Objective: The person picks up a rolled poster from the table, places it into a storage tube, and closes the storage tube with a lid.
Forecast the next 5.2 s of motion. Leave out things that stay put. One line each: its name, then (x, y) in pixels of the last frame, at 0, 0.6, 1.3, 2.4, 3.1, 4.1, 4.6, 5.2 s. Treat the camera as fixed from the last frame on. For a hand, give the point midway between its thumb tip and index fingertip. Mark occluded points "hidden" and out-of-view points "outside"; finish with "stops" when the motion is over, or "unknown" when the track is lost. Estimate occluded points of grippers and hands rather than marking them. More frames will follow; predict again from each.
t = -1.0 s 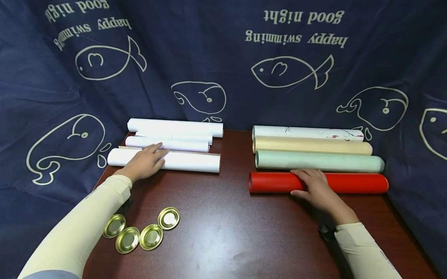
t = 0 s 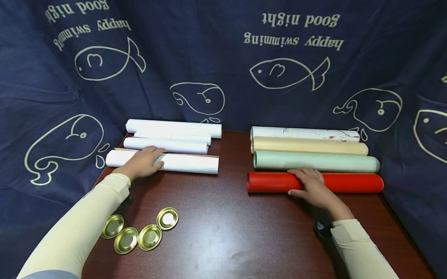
large white rolled poster: (163, 162) (161, 166) (160, 167) (165, 171) (170, 177) (168, 178) (184, 182) (198, 188)
red storage tube: (315, 183) (316, 186) (317, 192) (311, 191) (307, 194) (303, 197) stops
left hand: (168, 156) (164, 164) (166, 168) (164, 173) (174, 177) (183, 181) (199, 185) (217, 190)
right hand: (293, 182) (296, 186) (295, 191) (294, 190) (288, 194) (283, 195) (277, 195) (274, 197)

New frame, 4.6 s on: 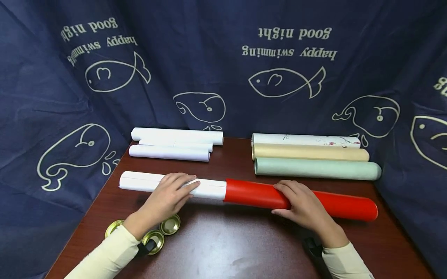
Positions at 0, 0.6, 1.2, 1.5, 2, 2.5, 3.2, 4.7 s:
large white rolled poster: (184, 187) (198, 192) (205, 194) (203, 194) (197, 194) (201, 197) (203, 196) (212, 198)
red storage tube: (301, 200) (298, 201) (300, 200) (301, 201) (302, 203) (299, 202) (299, 202) (291, 202)
left hand: (199, 189) (216, 195) (218, 198) (192, 196) (174, 193) (193, 198) (200, 196) (215, 198)
right hand: (276, 200) (272, 202) (273, 200) (273, 200) (273, 201) (271, 202) (271, 202) (266, 202)

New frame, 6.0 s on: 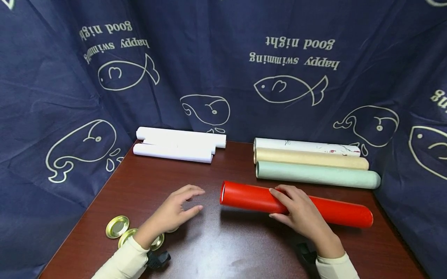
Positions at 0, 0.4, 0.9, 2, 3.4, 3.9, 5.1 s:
red storage tube: (297, 205) (296, 204) (295, 204) (291, 205) (289, 210) (292, 217) (323, 199)
gold metal lid: (172, 229) (172, 229) (171, 222) (199, 204) (216, 204) (220, 209) (253, 191)
left hand: (208, 202) (186, 213) (182, 224) (208, 207) (224, 208) (227, 212) (185, 184)
right hand: (274, 203) (272, 202) (273, 202) (270, 204) (268, 212) (270, 217) (298, 196)

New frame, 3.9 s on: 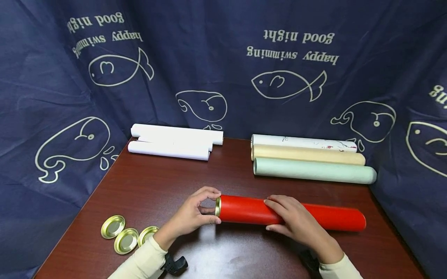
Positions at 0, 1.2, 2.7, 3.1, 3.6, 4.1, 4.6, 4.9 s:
red storage tube: (291, 214) (319, 194) (311, 184) stops
gold metal lid: (218, 208) (250, 187) (247, 182) stops
small white rolled poster: (168, 150) (168, 150) (168, 150) (168, 153) (166, 159) (165, 161) (162, 164) (163, 164)
left hand: (226, 211) (182, 183) (186, 149) (186, 154) (182, 162) (181, 162) (176, 165) (174, 166)
right hand: (269, 215) (296, 193) (292, 168) (290, 168) (288, 168) stops

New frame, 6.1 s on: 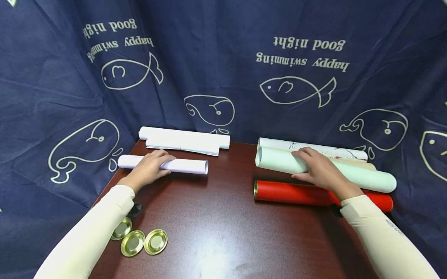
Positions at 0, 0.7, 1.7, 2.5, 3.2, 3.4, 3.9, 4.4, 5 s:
small white rolled poster: (163, 164) (167, 170) (184, 173) (194, 182) (197, 186) (202, 187) (210, 193) (210, 194) (212, 196)
mint green storage tube: (325, 170) (324, 196) (313, 197) (306, 200) (303, 200) stops
left hand: (176, 165) (178, 171) (195, 177) (209, 186) (224, 191) (229, 193) (239, 193) (227, 194) (212, 197)
right hand: (297, 166) (292, 191) (289, 195) (280, 200) (277, 200) (276, 200) (274, 201) stops

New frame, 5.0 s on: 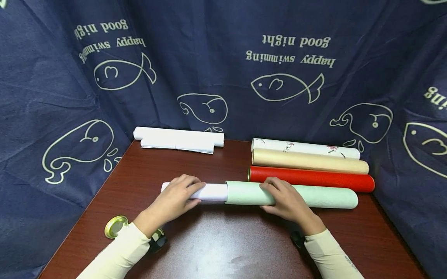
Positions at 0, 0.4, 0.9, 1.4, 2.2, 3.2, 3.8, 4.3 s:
small white rolled poster: (206, 192) (210, 192) (215, 192) (212, 188) (216, 190) hidden hidden hidden
left hand: (206, 193) (220, 193) (229, 192) (210, 187) (217, 191) (232, 195) (175, 197) (130, 207)

